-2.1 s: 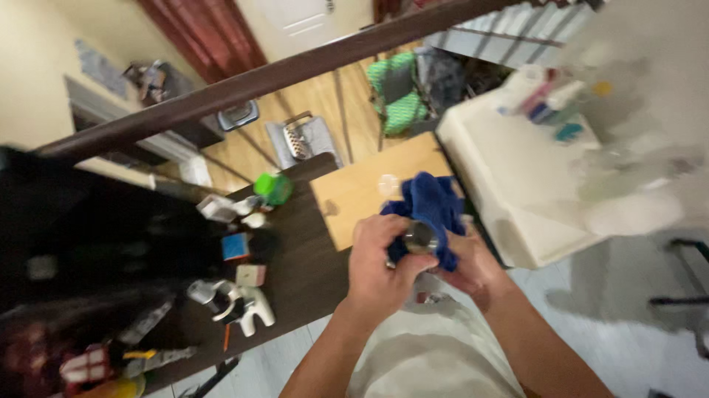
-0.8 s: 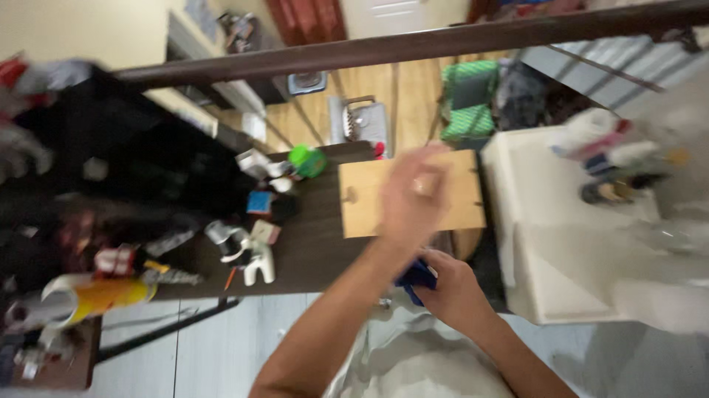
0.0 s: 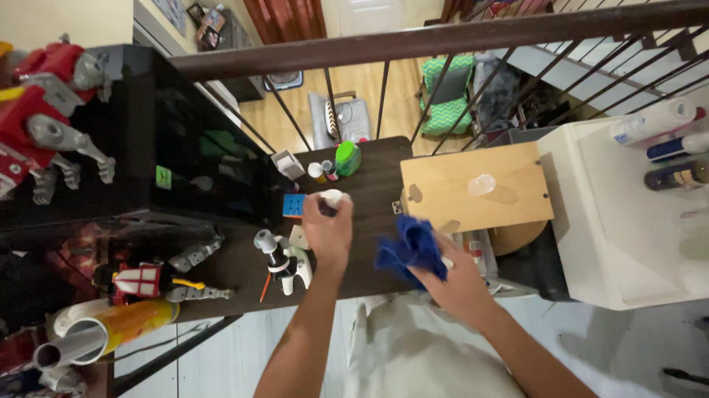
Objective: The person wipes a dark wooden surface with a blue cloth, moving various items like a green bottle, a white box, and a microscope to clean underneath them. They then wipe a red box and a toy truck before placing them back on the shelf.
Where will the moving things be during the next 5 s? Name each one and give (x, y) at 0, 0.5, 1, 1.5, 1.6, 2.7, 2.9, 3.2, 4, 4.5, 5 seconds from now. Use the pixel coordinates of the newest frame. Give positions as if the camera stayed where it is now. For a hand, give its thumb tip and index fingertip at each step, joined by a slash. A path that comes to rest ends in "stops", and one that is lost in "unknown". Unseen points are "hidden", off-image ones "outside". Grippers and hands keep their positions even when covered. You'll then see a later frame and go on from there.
blue cloth: (411, 250) (393, 295) (548, 225) (541, 261) (541, 271) (439, 249) (428, 249) (409, 213) (462, 252) (599, 268) (539, 307)
olive bottle with white pump top: (329, 202) (393, 239) (582, 255) (629, 171) (629, 166) (648, 160) stops
green bottle: (348, 158) (348, 158) (348, 158) (348, 158) (348, 158) (348, 158) (343, 149) (366, 162) (451, 229) (632, 228) (668, 215)
left hand: (346, 198)/(330, 200) (388, 233)/(394, 227) (575, 263)/(565, 230) (616, 184)/(619, 155) (616, 179)/(621, 152) (346, 163)/(331, 139) (349, 158)/(334, 141) (370, 167)/(351, 144) (419, 214)/(411, 185) (603, 253)/(590, 219) (638, 230)/(636, 204)
right hand: (411, 267)/(416, 233) (425, 266)/(399, 240) (505, 262)/(516, 243) (546, 283)/(546, 270) (538, 291)/(548, 270) (444, 253)/(439, 231) (448, 258)/(434, 240) (395, 262)/(419, 207) (454, 265)/(449, 230) (587, 262)/(597, 244) (526, 310)/(525, 278)

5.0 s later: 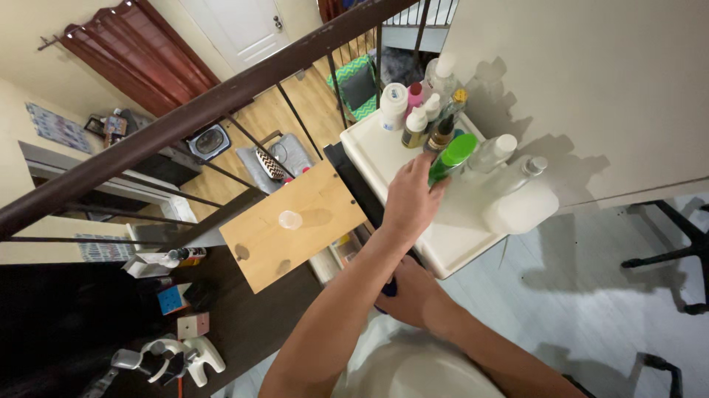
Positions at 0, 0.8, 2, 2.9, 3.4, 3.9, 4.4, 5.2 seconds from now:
blue cloth: (389, 287) (353, 244) (208, 232) (212, 281) (356, 242) (427, 238) (395, 287) (239, 262)
green bottle: (450, 159) (475, 123) (457, 142) stops
small dark spray bottle with red label: (185, 254) (185, 254) (187, 234) (161, 262) (308, 238) (429, 185) (457, 201) (471, 191)
yellow bottle with white cap: (177, 260) (177, 260) (177, 260) (177, 260) (177, 260) (177, 260) (177, 260) (195, 224)
left hand: (445, 180)/(432, 158) (459, 154)/(447, 136) (199, 241)/(183, 236) (158, 264)/(165, 247) (324, 254)/(304, 228) (432, 197)/(430, 173) (459, 215)/(457, 185) (206, 220)/(184, 225)
right hand: (371, 297)/(373, 264) (359, 271)/(362, 232) (204, 218)/(211, 193) (207, 265)/(208, 233) (363, 221)/(341, 221) (408, 263)/(426, 226) (403, 296)/(397, 267) (231, 264)/(241, 227)

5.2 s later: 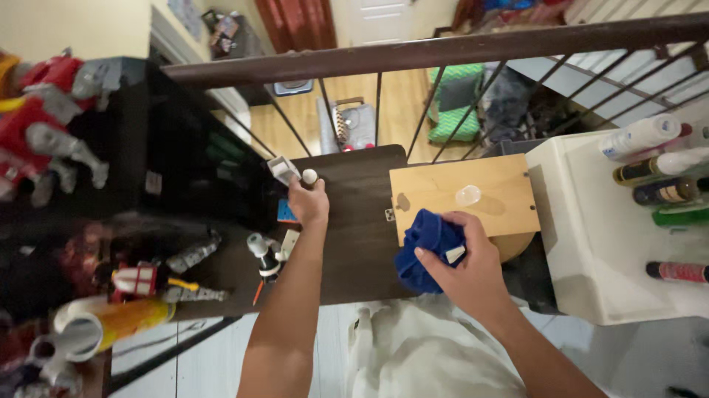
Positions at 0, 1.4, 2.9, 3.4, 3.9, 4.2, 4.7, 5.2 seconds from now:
blue cloth: (429, 250) (568, 220) (483, 278) (410, 259) (415, 257) (448, 242) (520, 268) (525, 286)
yellow bottle with white cap: (309, 178) (555, 229) (674, 243) stops
black puzzle cube: (314, 240) (314, 240) hidden hidden (377, 262) (433, 272) (540, 204) (588, 178)
left hand: (320, 179)/(296, 175) (532, 243)/(544, 204) (402, 192)/(391, 183) (323, 223)/(314, 197) (391, 280)/(381, 221) (440, 292)/(429, 241) (545, 227)/(529, 185) (581, 199)/(581, 151)
right hand: (420, 249)/(443, 215) (556, 245)/(590, 203) (471, 274)/(473, 244) (400, 255)/(407, 224) (408, 236)/(413, 217) (464, 248)/(430, 228) (507, 269)/(531, 244) (520, 293)/(531, 252)

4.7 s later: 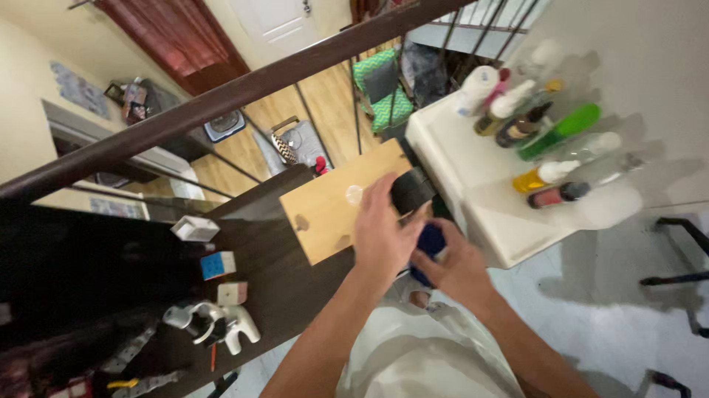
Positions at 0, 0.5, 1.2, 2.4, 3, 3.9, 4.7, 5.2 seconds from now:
blue cloth: (428, 250) (438, 265) (321, 291) (306, 293) (409, 295) (467, 243) (451, 237) (372, 277)
black puzzle cube: (410, 191) (465, 148) stops
pastel 2x2 puzzle cube: (232, 294) (232, 294) (236, 285) (270, 300) (390, 274) (476, 189) (485, 125) (485, 125)
left hand: (423, 211)/(395, 177) (467, 168)/(451, 125) (270, 285)/(236, 275) (293, 323)/(257, 274) (401, 305)/(377, 254) (480, 217)/(470, 166) (480, 161)/(455, 88) (269, 252)/(247, 255)
right hand: (414, 255)/(435, 224) (432, 274)/(439, 230) (320, 278)/(311, 256) (307, 279)/(287, 254) (412, 254)/(386, 240) (481, 206)/(450, 199) (444, 220)/(451, 199) (360, 281)/(356, 251)

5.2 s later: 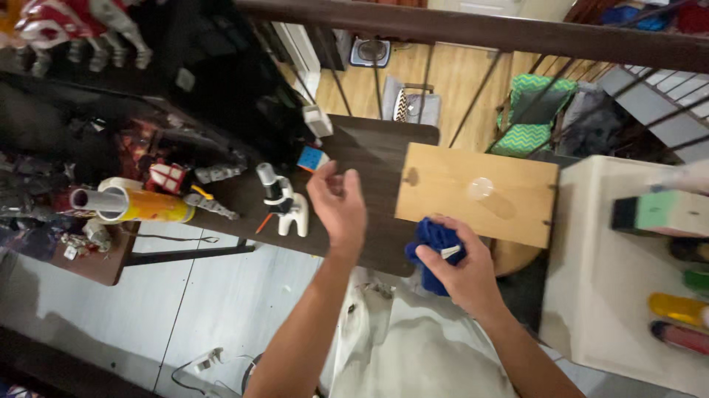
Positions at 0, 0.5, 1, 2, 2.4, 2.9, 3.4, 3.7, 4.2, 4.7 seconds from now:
blue cloth: (435, 254) (376, 245) (316, 188) (474, 264) (537, 308) (585, 276) (572, 286) (493, 257) (373, 201) (322, 148)
blue-topped 3x3 puzzle cube: (312, 159) (307, 157) (332, 171) (443, 235) (527, 290) (627, 219) (621, 215) stops
left hand: (353, 174)/(332, 164) (324, 163)/(297, 160) (304, 216)/(291, 177) (436, 259)/(426, 210) (513, 314)/(560, 273) (606, 236)/(622, 191) (624, 232)/(621, 196) (428, 165)/(418, 162) (326, 131)/(305, 125) (311, 160)/(321, 150)
right hand: (423, 250)/(435, 223) (388, 245)/(398, 209) (310, 182)/(330, 157) (454, 259)/(498, 245) (533, 316)/(551, 276) (552, 276)/(592, 261) (554, 296)/(581, 271) (481, 280)/(497, 241) (367, 225)/(372, 187) (315, 163)/(340, 119)

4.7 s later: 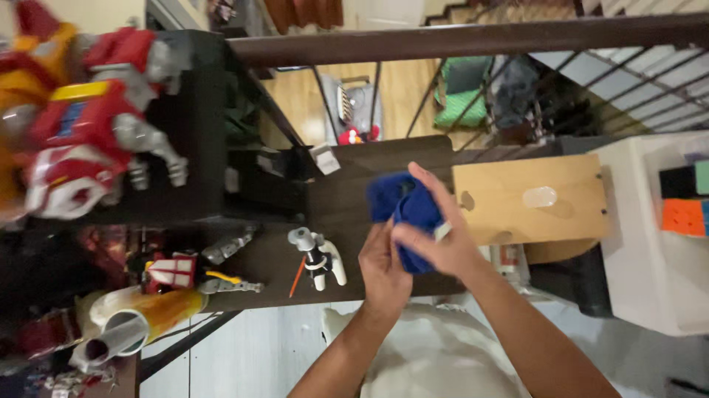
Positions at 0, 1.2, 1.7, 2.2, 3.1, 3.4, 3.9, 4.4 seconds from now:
blue cloth: (408, 216) (591, 310) (594, 312) (608, 317) (495, 270) (497, 261) (563, 291) (631, 322)
small black bottle: hidden (636, 284) outside outside outside outside stops
small open white box: (325, 159) (325, 159) (325, 159) (325, 159) (319, 143) (363, 132) (578, 249) outside
left hand: (403, 232)/(407, 218) (645, 311)/(623, 256) outside outside (339, 144)/(294, 151) (370, 137)/(346, 129) (558, 275)/(553, 225) (683, 300)/(704, 258)
right hand: (405, 233)/(420, 180) (616, 299)/(579, 277) (583, 300)/(593, 279) (595, 305)/(607, 284) (486, 265)/(494, 237) (505, 264)/(507, 218) (605, 245)/(522, 204) (655, 295)/(636, 279)

